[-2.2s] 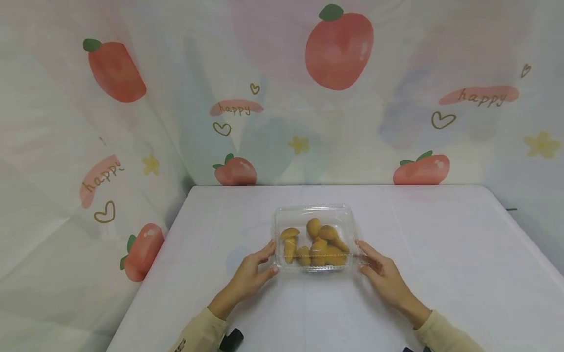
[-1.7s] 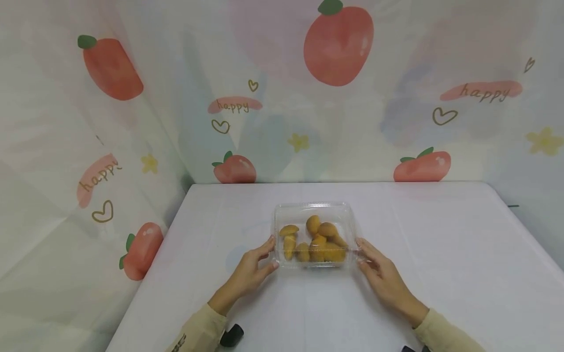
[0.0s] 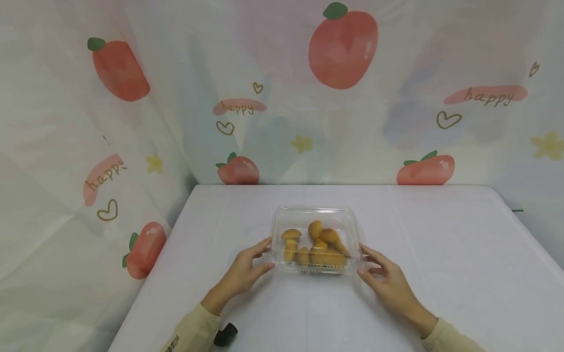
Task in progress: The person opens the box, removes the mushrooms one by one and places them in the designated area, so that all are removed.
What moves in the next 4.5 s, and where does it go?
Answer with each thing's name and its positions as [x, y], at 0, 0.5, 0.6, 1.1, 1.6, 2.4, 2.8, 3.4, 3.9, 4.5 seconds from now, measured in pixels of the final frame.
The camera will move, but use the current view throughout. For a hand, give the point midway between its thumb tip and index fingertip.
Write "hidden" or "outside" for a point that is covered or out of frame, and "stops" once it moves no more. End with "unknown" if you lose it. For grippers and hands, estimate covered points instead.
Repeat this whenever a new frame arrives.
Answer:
left hand: [283, 250] [283, 246] [283, 245] [282, 238] [280, 228] [281, 219] [281, 213] [282, 202] [286, 198] [286, 194]
right hand: [368, 256] [370, 252] [371, 251] [373, 242] [376, 232] [373, 220] [370, 214] [367, 207] [366, 202] [363, 197]

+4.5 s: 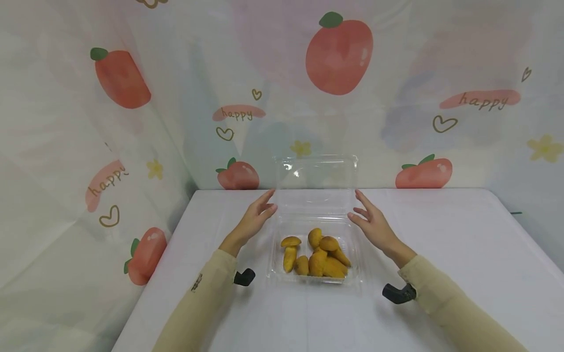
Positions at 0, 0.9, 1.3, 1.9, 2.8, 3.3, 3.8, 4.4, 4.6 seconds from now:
left hand: [285, 198] [292, 201] [286, 206] [284, 213] [288, 236] [290, 240] stops
right hand: [361, 201] [357, 207] [359, 209] [359, 212] [352, 226] [350, 230] [346, 235] [342, 241] [341, 241]

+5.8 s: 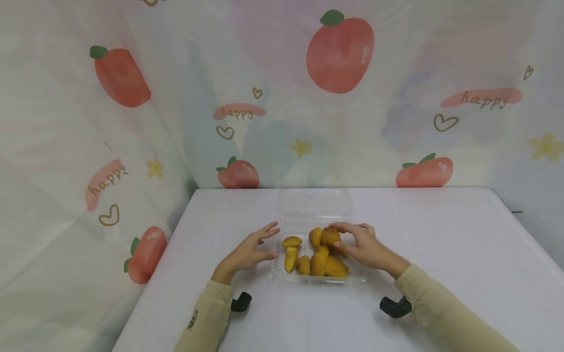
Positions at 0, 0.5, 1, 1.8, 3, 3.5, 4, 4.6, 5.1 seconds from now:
yellow mushroom with brown cap: [335, 241] [339, 228] [344, 223] [352, 222] [372, 218] [380, 222] [382, 227] stops
right hand: [341, 235] [345, 224] [347, 219] [355, 218] [377, 206] [387, 210] [389, 214] stops

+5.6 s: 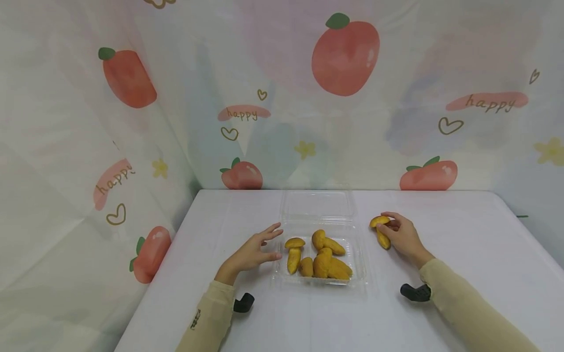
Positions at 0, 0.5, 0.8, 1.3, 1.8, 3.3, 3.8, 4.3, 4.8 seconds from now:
right hand: [388, 218] [389, 218] [392, 217] [401, 213] [392, 209] [336, 254] [335, 262] stops

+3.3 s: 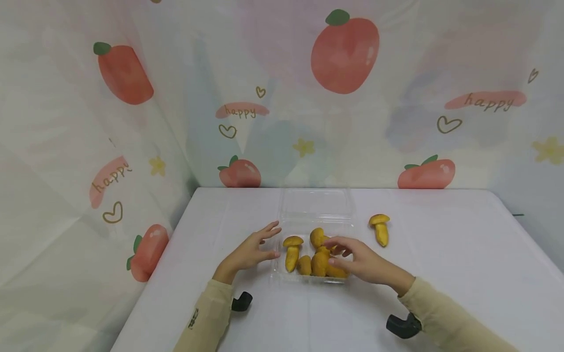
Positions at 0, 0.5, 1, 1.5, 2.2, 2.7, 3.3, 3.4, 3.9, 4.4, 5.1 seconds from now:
large yellow mushroom: [327, 266] [327, 266] [327, 267] [329, 266] [329, 263] [332, 259] [339, 242] [341, 240] [349, 238] [362, 232] [380, 223]
right hand: [335, 252] [333, 261] [333, 260] [334, 262] [334, 260] [335, 250] [347, 231] [350, 228] [358, 225] [371, 220] [391, 209]

